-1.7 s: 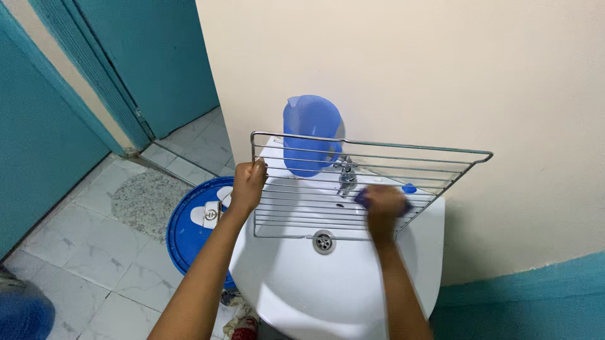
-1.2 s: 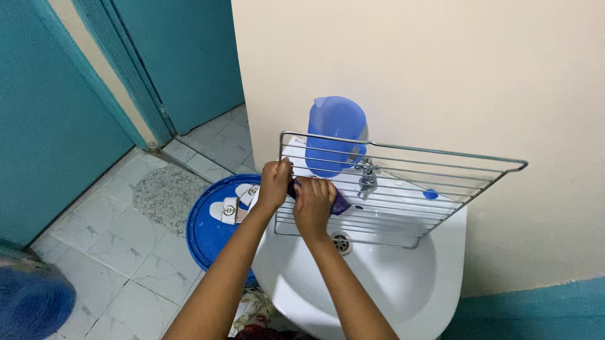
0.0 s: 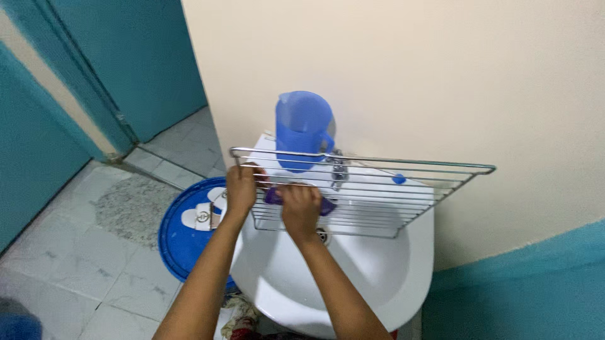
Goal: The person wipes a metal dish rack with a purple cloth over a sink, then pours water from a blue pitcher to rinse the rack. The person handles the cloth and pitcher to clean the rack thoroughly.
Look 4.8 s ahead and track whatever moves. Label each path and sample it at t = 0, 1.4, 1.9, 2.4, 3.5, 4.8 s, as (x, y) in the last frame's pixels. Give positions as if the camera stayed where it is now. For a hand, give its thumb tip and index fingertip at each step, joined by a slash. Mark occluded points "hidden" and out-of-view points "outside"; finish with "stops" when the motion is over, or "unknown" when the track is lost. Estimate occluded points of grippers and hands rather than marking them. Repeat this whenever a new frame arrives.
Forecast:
purple cloth: (300, 200) (399, 213) (370, 206) (277, 192) (350, 194) (406, 211)
left hand: (248, 164)/(262, 173) (258, 160)/(264, 176) (255, 182)/(266, 184) (256, 180)/(268, 178) (250, 179)/(254, 197) (253, 168)/(259, 185)
right hand: (280, 192)/(281, 190) (389, 202)/(391, 198) (368, 197)/(371, 190) (259, 183)/(259, 177) (336, 190)/(339, 184) (421, 205)/(416, 197)

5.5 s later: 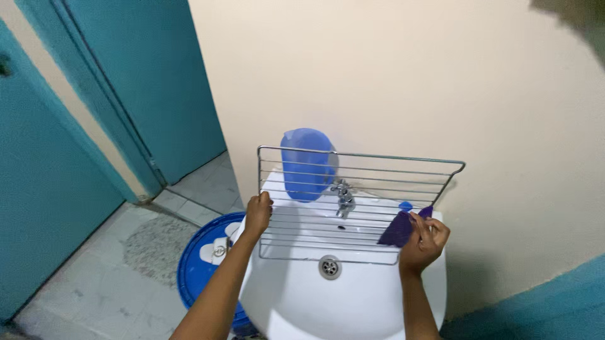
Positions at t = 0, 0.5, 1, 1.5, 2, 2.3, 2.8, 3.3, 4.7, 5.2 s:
purple cloth: (403, 229) (384, 213) (367, 215) (271, 209) (371, 216) (270, 211) (381, 217) (313, 204) (289, 219) (383, 213)
left hand: (267, 198)/(267, 205) (264, 196)/(269, 210) (265, 198)/(268, 213) (263, 198)/(267, 213) (263, 198)/(268, 214) (260, 200)/(265, 215) (265, 197)/(270, 212) (266, 192)/(265, 216) (262, 191)/(270, 194) (265, 185)/(262, 208)
right hand: (413, 219)/(411, 213) (385, 203)/(392, 199) (369, 204)/(367, 199) (266, 200)/(266, 193) (373, 199)/(372, 207) (270, 199)/(270, 194) (382, 208)/(380, 211) (303, 198)/(300, 196) (280, 207)/(273, 200) (372, 213)/(369, 211)

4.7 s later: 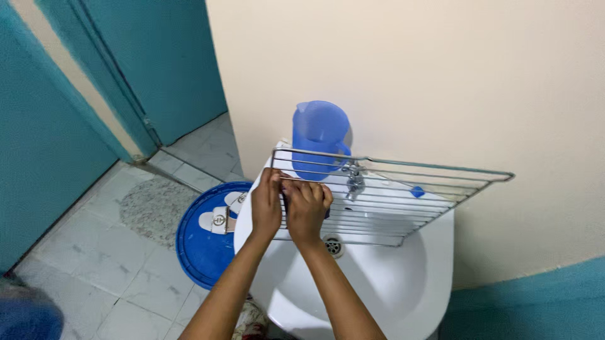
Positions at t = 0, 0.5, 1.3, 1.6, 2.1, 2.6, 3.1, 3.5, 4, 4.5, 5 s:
purple cloth: (302, 204) (403, 201) (427, 224) (424, 223) (319, 193) (436, 214) (435, 209) (363, 195) (402, 203) (299, 189) (300, 194)
left hand: (275, 173)/(283, 175) (277, 166)/(273, 191) (276, 166)/(275, 185) (276, 164)/(278, 184) (282, 165)/(282, 186) (282, 165)/(286, 181) (286, 168)/(295, 188) (284, 173)/(286, 195) (273, 163)/(279, 187) (262, 169)/(286, 167) (263, 170)/(285, 169)
right hand: (293, 191)/(286, 183) (392, 200)/(388, 197) (426, 212)/(430, 209) (421, 208)/(424, 203) (312, 188)/(315, 182) (446, 210)/(439, 200) (443, 209)/(439, 201) (348, 190)/(349, 185) (411, 187)/(404, 184) (278, 180)/(280, 172) (276, 174)/(275, 173)

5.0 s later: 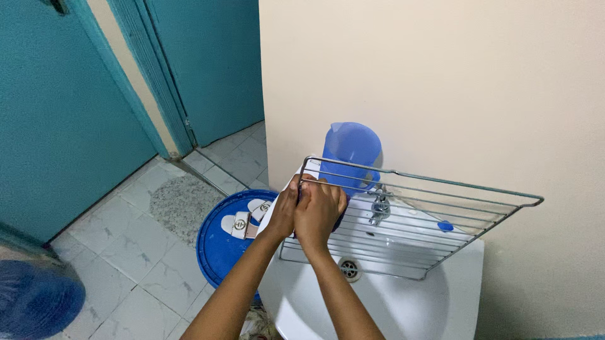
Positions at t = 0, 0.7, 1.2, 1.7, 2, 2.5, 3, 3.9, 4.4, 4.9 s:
purple cloth: (326, 208) (381, 214) (392, 223) (361, 204) (375, 212) (378, 207) (426, 213) (340, 198) (444, 227) (392, 220)
left hand: (292, 180)/(313, 181) (287, 181)/(307, 187) (300, 179)/(305, 197) (306, 173)/(308, 193) (304, 174)/(303, 194) (314, 173)/(315, 190) (310, 173)/(313, 194) (301, 182)/(303, 200) (304, 181)/(306, 202) (304, 184)/(300, 203)
right hand: (305, 185)/(303, 184) (376, 198)/(369, 197) (386, 211)/(387, 212) (356, 195)/(356, 194) (377, 197)/(377, 197) (386, 198)/(384, 196) (429, 200)/(427, 199) (312, 214)/(315, 195) (432, 219)/(431, 215) (383, 212)/(382, 214)

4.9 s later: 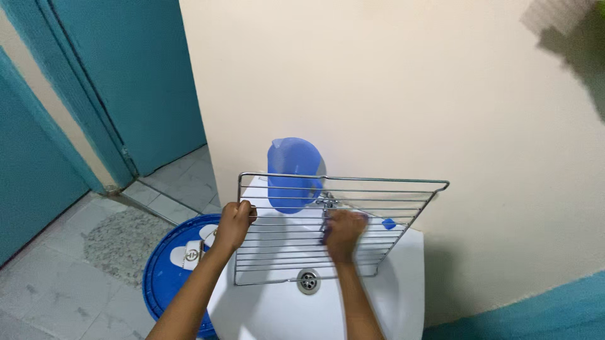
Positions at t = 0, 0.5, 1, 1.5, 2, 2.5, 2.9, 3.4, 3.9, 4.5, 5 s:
metal wire rack: (323, 232) (326, 239) (324, 233) (325, 235) (334, 234) (330, 244) (331, 238) (328, 233) (327, 232) (320, 237) (328, 237)
purple cloth: (338, 226) (435, 260) (318, 214) (387, 222) (286, 212) (262, 223) (260, 217) (272, 215) (274, 216) (390, 221) (359, 205)
left hand: (247, 203)/(245, 222) (247, 203)/(246, 223) (245, 205)/(242, 224) (247, 205)/(252, 221) (254, 205)/(254, 220) (240, 215)/(255, 201) (241, 209)/(262, 207) (242, 209)/(264, 207) (236, 205)/(261, 202) (245, 190)/(261, 199) (255, 192)/(262, 210)
right hand: (329, 219)/(329, 222) (466, 266)/(458, 248) (304, 205)/(306, 203) (379, 213)/(377, 208) (261, 212)/(260, 193) (253, 216)/(258, 209) (252, 207)/(253, 196) (265, 203)/(266, 198) (271, 206)/(270, 201) (388, 221)/(383, 210) (359, 211)/(353, 208)

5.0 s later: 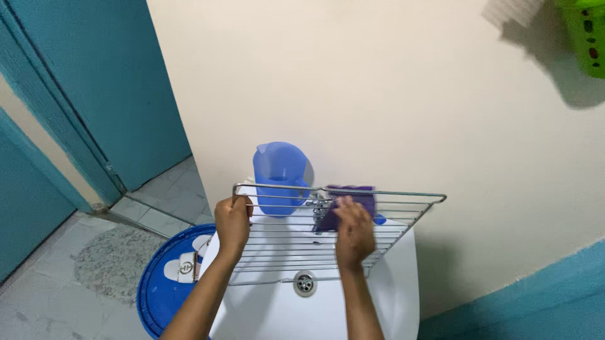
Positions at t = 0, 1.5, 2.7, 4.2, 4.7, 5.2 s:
metal wire rack: (319, 238) (315, 239) (314, 236) (312, 243) (308, 235) (304, 238)
purple cloth: (346, 204) (408, 207) (251, 210) (287, 205) (411, 195) (410, 196)
left hand: (242, 199)/(251, 216) (243, 201)/(243, 219) (241, 202)/(250, 204) (246, 193)/(259, 212) (242, 209)/(259, 206) (231, 200)/(247, 198)
right hand: (347, 210)/(341, 207) (399, 212)/(402, 205) (223, 199)/(223, 176) (256, 183)/(264, 203) (441, 178)/(424, 185) (427, 192)/(417, 189)

